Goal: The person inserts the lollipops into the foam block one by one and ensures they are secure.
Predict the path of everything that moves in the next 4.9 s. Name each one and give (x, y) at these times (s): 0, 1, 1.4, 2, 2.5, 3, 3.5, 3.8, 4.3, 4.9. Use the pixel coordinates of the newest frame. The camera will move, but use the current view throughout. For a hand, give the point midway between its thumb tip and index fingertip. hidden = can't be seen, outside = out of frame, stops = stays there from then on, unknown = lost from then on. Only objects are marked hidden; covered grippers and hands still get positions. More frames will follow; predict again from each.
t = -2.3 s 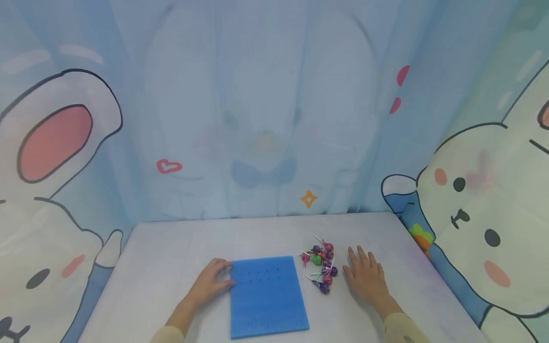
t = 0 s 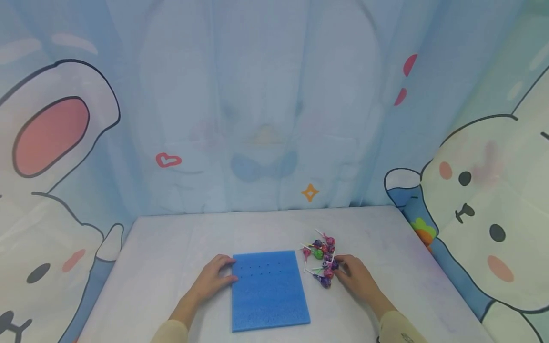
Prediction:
purple lollipop: (335, 266) (337, 264) (339, 256) (329, 237) (311, 236) (286, 240) (267, 243) (256, 248) (249, 251) (245, 252)
right hand: (348, 261) (349, 260) (351, 251) (342, 234) (324, 233) (300, 236) (282, 239) (272, 243) (263, 247) (259, 247)

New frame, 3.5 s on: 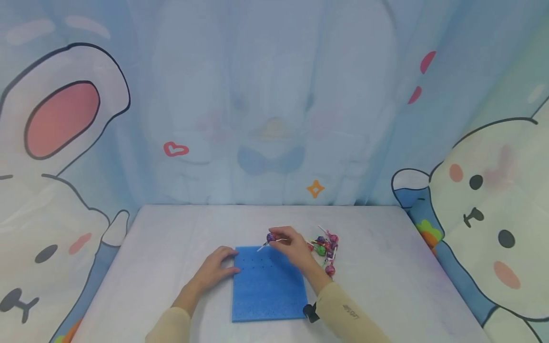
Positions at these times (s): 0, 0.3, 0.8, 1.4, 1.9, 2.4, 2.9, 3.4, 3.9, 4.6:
purple lollipop: (270, 237) (259, 242) (252, 245) (248, 246) (248, 246) (247, 247) stops
right hand: (285, 234) (276, 238) (267, 241) (262, 241) (262, 242) (262, 243) (259, 245) stops

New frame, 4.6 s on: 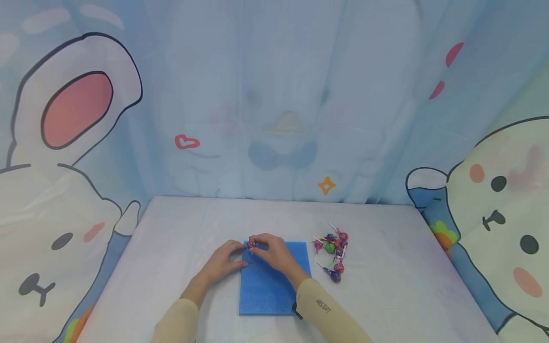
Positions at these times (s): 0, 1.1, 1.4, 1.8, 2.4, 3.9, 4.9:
right hand: (266, 242) (282, 238) (298, 240) (318, 245) (342, 253) (353, 269) (349, 268)

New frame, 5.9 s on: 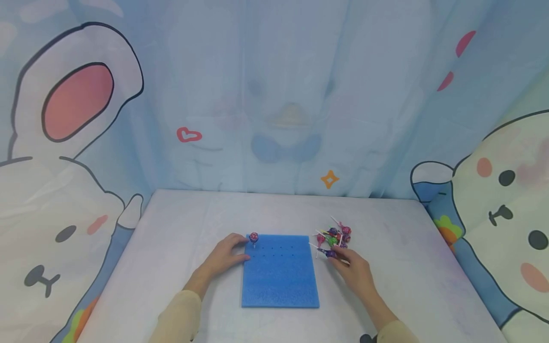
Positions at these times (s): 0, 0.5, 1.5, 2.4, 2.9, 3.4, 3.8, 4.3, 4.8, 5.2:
purple lollipop: (331, 253) (312, 244) (280, 234) (270, 236) stops
right hand: (344, 250) (326, 241) (293, 231) (284, 233) (281, 234) stops

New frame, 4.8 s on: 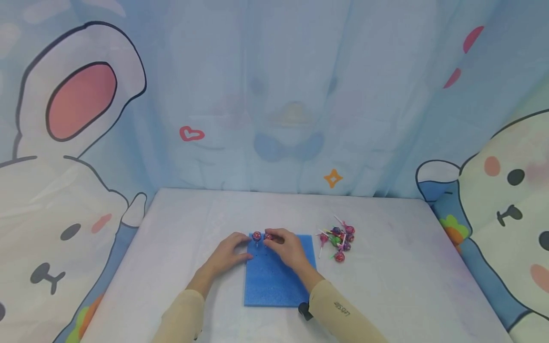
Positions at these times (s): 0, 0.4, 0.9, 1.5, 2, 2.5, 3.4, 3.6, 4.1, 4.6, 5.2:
right hand: (280, 234) (281, 233) (287, 230) (306, 232) (328, 236) (345, 238) (361, 247) (360, 249) (357, 251) stops

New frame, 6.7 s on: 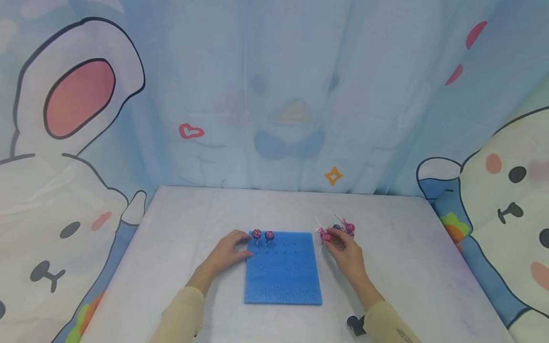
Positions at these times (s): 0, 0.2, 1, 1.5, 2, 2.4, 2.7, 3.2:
pink lollipop: (327, 236) (321, 234) (312, 231) (305, 229) (298, 227) (294, 227) (290, 230) (284, 232)
right hand: (340, 234) (334, 231) (325, 228) (319, 225) (312, 224) (308, 223) (303, 227) (297, 229)

